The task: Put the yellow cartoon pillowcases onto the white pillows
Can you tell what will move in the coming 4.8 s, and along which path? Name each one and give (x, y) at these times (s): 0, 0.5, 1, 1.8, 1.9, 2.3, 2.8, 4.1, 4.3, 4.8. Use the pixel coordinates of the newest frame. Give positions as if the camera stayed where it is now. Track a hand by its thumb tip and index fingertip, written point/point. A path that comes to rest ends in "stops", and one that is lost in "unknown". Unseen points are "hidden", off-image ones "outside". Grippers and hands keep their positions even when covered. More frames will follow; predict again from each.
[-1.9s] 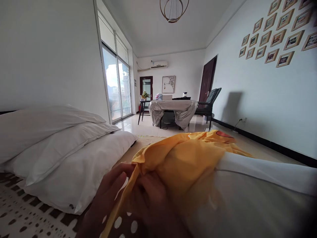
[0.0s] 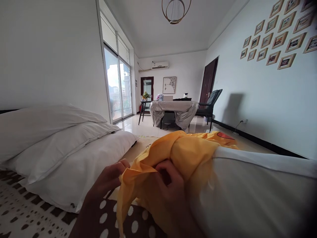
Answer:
left hand: (126, 176)/(123, 181) (139, 185)/(140, 185) (137, 177)/(138, 179) (133, 179)/(135, 180) (133, 180)/(135, 183) (132, 182)/(134, 188) (133, 170)/(136, 170) (136, 183)/(131, 186) (134, 184)/(130, 185) (128, 174)/(125, 175)
right hand: (154, 170)/(157, 176) (146, 184)/(141, 182) (143, 182)/(138, 180) (144, 178)/(144, 186) (144, 178)/(143, 184) (142, 181)/(140, 188) (141, 182)/(134, 180) (144, 179)/(139, 182) (145, 178)/(139, 181) (147, 182)/(142, 185)

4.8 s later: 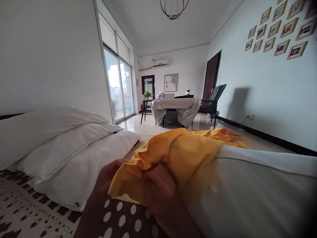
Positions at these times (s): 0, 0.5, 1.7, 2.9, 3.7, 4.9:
yellow cartoon pillowcase: (179, 161) (180, 160) (181, 161) (177, 162) (151, 180) (149, 188)
white pillow: (247, 192) (245, 188) (250, 192) (249, 193) (239, 188) (240, 185)
left hand: (128, 174)/(126, 175) (139, 184)/(134, 188) (140, 178)/(138, 184) unknown
right hand: (147, 181)/(142, 184) (139, 186)/(141, 195) (144, 180)/(136, 181) (150, 178)/(146, 182) (129, 150)/(130, 154) (126, 147)/(131, 152)

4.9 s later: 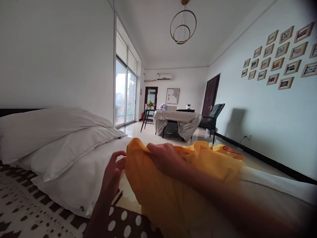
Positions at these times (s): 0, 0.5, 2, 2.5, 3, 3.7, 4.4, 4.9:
yellow cartoon pillowcase: (173, 192) (174, 191) (171, 191) (171, 191) (174, 192) (173, 189) (171, 192) (167, 198)
white pillow: (258, 192) (256, 190) (248, 184) (250, 185) (251, 187) (253, 190) stops
left hand: (127, 167)/(129, 158) (147, 164)/(150, 164) unknown
right hand: (148, 153)/(152, 158) (152, 146)/(156, 151) (143, 156)/(156, 160) (144, 152)/(154, 158) (147, 147)/(156, 153) (144, 146)/(152, 149) (142, 155)/(145, 158) (133, 163)/(138, 167)

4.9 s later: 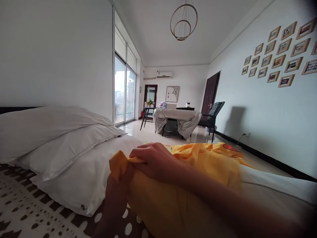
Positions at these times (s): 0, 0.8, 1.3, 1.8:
yellow cartoon pillowcase: (168, 198) (169, 191) (162, 182) (167, 189)
white pillow: (258, 190) (259, 217) (256, 214) (284, 216)
left hand: (131, 160)/(130, 165) (116, 154)/(116, 160) (111, 153)/(113, 157) (113, 153)/(113, 156)
right hand: (134, 163)/(138, 167) (185, 164)/(197, 173) unknown

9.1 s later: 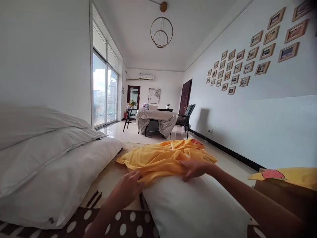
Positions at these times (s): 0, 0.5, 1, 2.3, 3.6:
yellow cartoon pillowcase: (158, 162) (162, 167) (162, 174) (168, 181) (176, 193)
white pillow: (188, 198) (205, 191) (205, 201) (211, 217) outside
left hand: (142, 181)/(142, 183) (159, 204)/(163, 178) (161, 208)/(157, 214) unknown

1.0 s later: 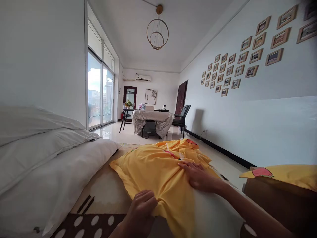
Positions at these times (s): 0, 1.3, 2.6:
yellow cartoon pillowcase: (156, 175) (163, 183) (169, 195)
white pillow: (198, 202) (204, 217) outside
right hand: (192, 178)/(178, 165) (201, 180)/(193, 176) (218, 210)/(204, 203)

